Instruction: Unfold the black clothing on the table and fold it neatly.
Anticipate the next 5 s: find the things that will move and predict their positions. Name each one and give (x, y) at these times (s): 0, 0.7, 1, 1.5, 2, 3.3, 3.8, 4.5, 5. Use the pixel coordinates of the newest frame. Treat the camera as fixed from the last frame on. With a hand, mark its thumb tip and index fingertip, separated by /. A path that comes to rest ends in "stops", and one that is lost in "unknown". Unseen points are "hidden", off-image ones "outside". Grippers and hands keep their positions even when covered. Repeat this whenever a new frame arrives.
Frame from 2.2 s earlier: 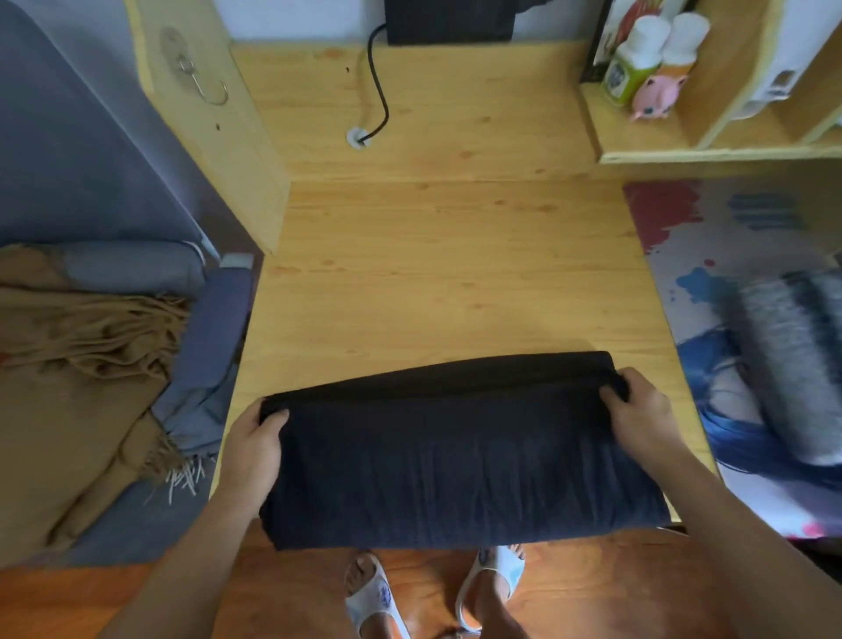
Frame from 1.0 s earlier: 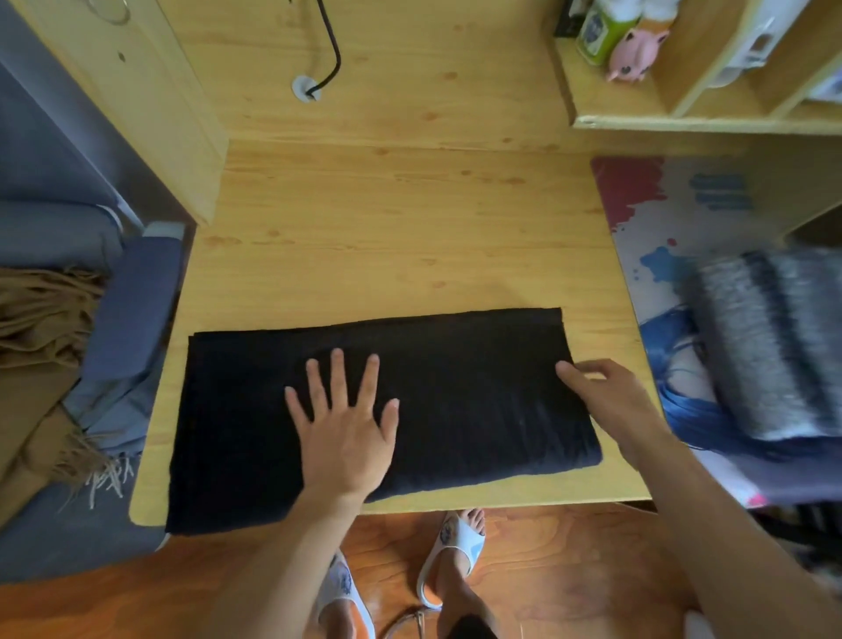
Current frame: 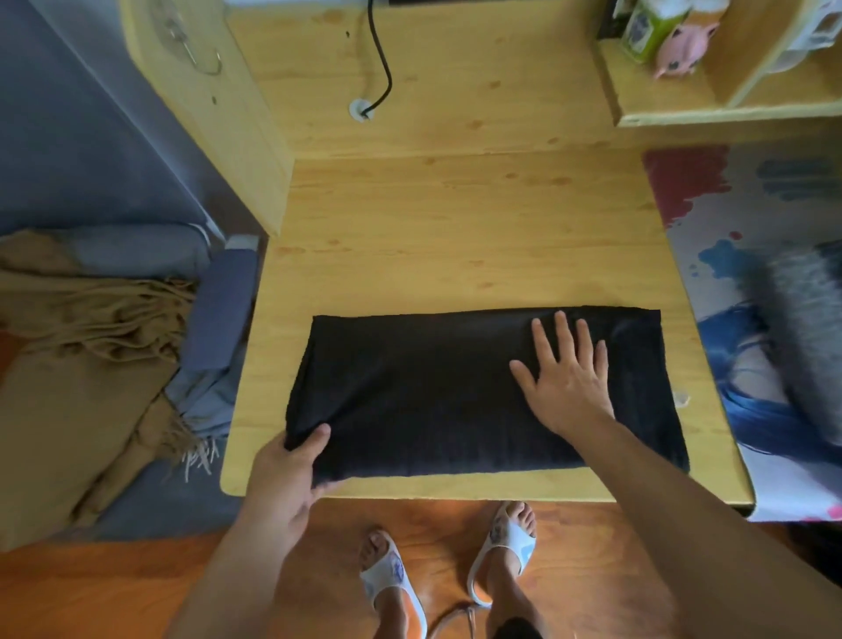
black clothing: (484, 391) (457, 418) (460, 439) (464, 333) (465, 391) (477, 381) (507, 407) (503, 422) (486, 434)
left hand: (323, 429)/(326, 429) (277, 434)/(280, 429) (182, 284)/(178, 257) (285, 387)/(289, 373) (440, 371)/(421, 334) (566, 400)/(542, 329) (402, 465)/(407, 426) (499, 369)/(504, 323) (400, 512)/(360, 475)
right hand: (518, 358)/(541, 320) (690, 409)/(699, 416) (801, 246)/(835, 261) (651, 352)/(648, 350) (515, 346)/(531, 313) (536, 348)/(514, 349) (573, 422)/(585, 389) (526, 394)/(562, 361) (565, 492)/(590, 497)

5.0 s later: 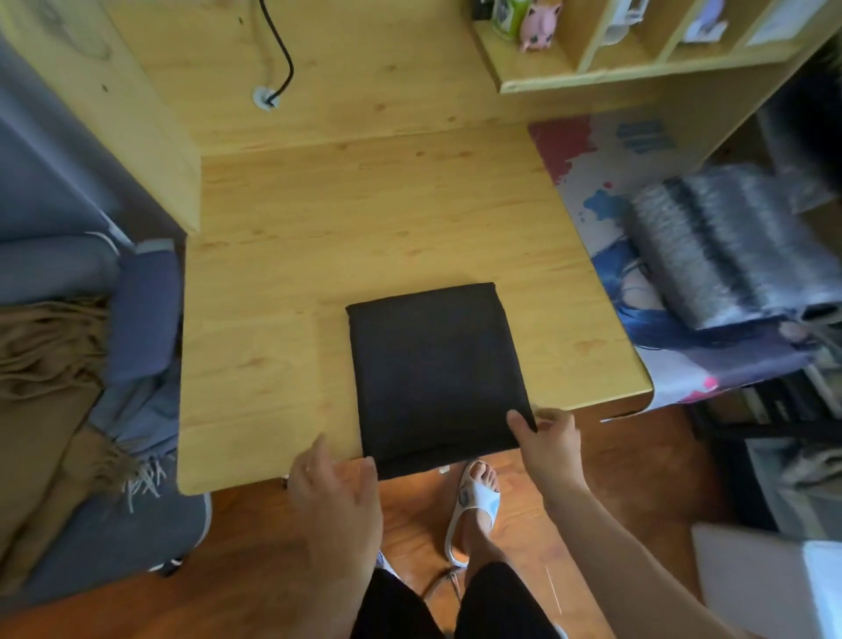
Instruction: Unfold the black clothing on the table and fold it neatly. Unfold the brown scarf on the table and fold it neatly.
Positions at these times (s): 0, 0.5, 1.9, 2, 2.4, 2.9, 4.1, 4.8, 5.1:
black clothing: (437, 375) (471, 401) (712, 246) (718, 248) (688, 255) (693, 224) stops
brown fringed scarf: (47, 415) (47, 415) (47, 415) (47, 415) (47, 415) (47, 415) (47, 415) outside (17, 284)
left hand: (371, 463)/(327, 441) (429, 447)/(428, 446) (723, 283)/(711, 290) (720, 287)/(699, 295) (734, 245)/(715, 212) (640, 268)/(612, 264) outside (12, 412)/outside outside
right hand: (512, 411)/(532, 413) (560, 433)/(550, 433) (832, 271)/(814, 258) outside (732, 228)/(730, 199) (700, 216)/(686, 196) (58, 439)/(63, 429) outside outside

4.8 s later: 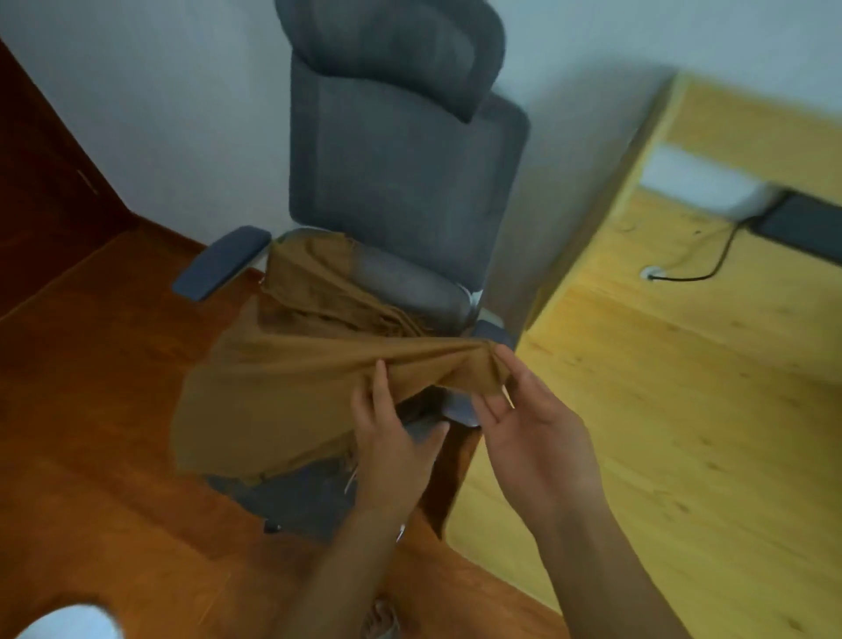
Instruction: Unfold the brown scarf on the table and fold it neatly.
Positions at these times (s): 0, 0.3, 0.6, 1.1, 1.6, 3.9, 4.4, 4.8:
brown fringed scarf: (316, 375) (491, 341) outside outside outside (649, 538) outside (619, 392)
left hand: (446, 425)/(380, 365) (475, 383)/(480, 358) unknown
right hand: (510, 381)/(488, 355) outside outside unknown

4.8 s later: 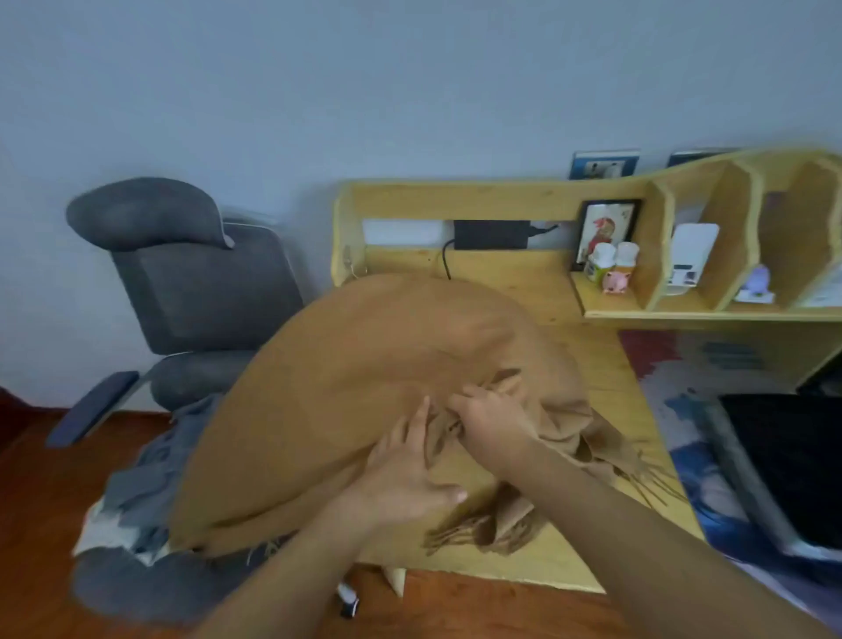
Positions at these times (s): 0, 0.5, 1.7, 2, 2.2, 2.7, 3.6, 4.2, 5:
brown fringed scarf: (395, 382) (421, 414) (506, 327) (512, 421) (537, 410) (596, 385) (627, 441) (620, 464) (618, 455)
left hand: (458, 489)/(422, 402) (233, 379)/(238, 380) (333, 131)/(351, 118) (457, 391)/(431, 377) unknown
right hand: (466, 424)/(454, 417) (647, 371)/(638, 375) outside (806, 406)/(789, 411) unknown

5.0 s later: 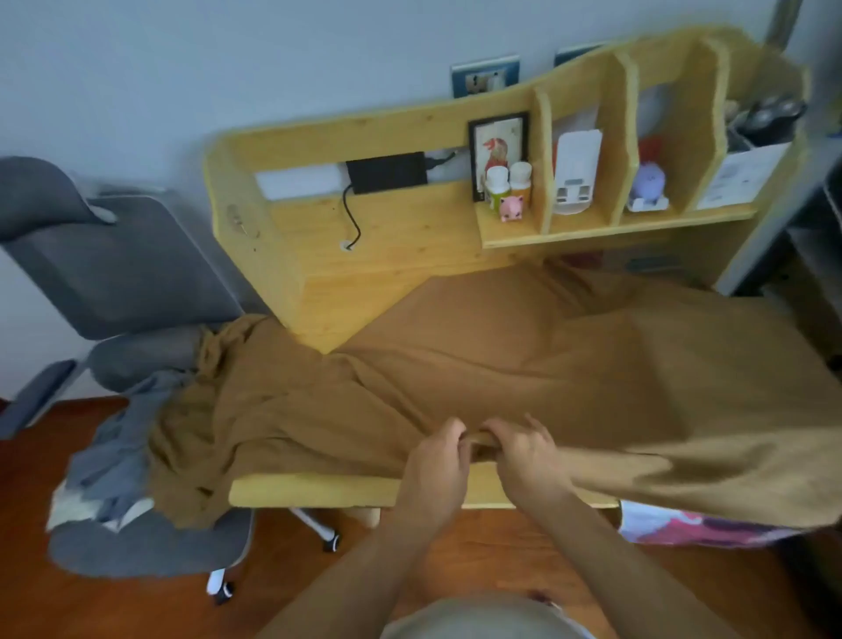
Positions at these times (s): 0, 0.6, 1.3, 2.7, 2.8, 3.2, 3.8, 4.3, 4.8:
brown fringed scarf: (487, 382) (409, 367) (373, 397) (298, 402) (280, 391) (185, 347) (240, 424) (247, 410) (30, 255)
left hand: (471, 439)/(467, 446) (244, 420)/(249, 412) (163, 477)/(161, 479) (47, 448)/(53, 457) (6, 387)/(22, 391) outside (30, 444)/(26, 435) outside outside
right hand: (504, 451)/(478, 424) (545, 436)/(548, 423) (407, 455)/(408, 449) (392, 442)/(392, 444) (385, 399)/(394, 396) (409, 387)/(411, 361) (83, 501)/(119, 417) (174, 379)/(170, 359) outside

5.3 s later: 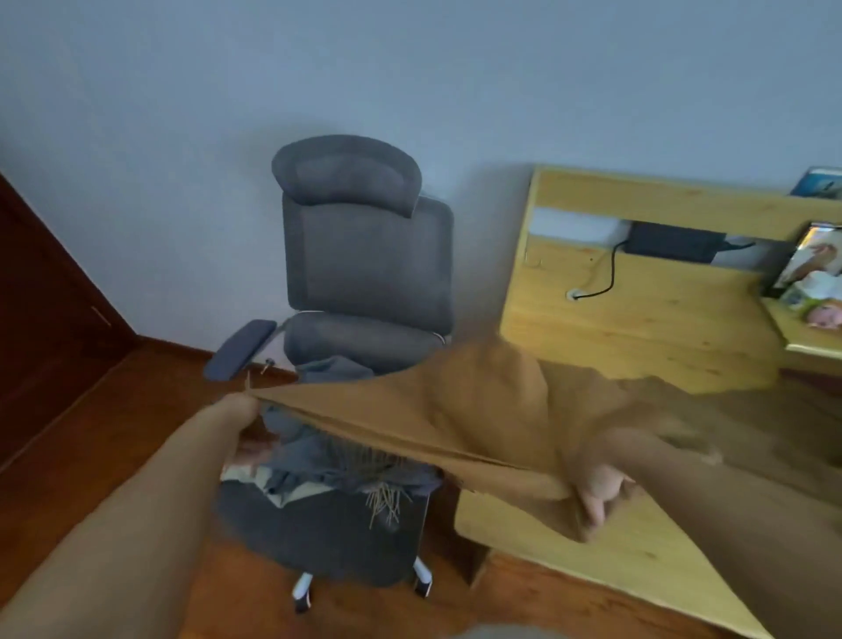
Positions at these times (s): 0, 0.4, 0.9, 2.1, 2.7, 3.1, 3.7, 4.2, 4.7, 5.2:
brown fringed scarf: (526, 415) (524, 372) (490, 380) (737, 501) (827, 529) outside (805, 486) (679, 475) (733, 483) (744, 490)
left hand: (261, 406)/(274, 423) (286, 216)/(298, 212) (227, 429)/(241, 434) (726, 544)/(718, 517) (757, 601)/(718, 577) (772, 581)/(760, 571) (685, 482)/(693, 478) (608, 494)/(582, 471) (666, 500)/(671, 492) (719, 510)/(730, 500)
right hand: (584, 532)/(604, 504) (641, 290)/(615, 266) (559, 469)/(537, 434) outside outside outside (816, 531)/(789, 519) (703, 555)/(704, 525) outside outside

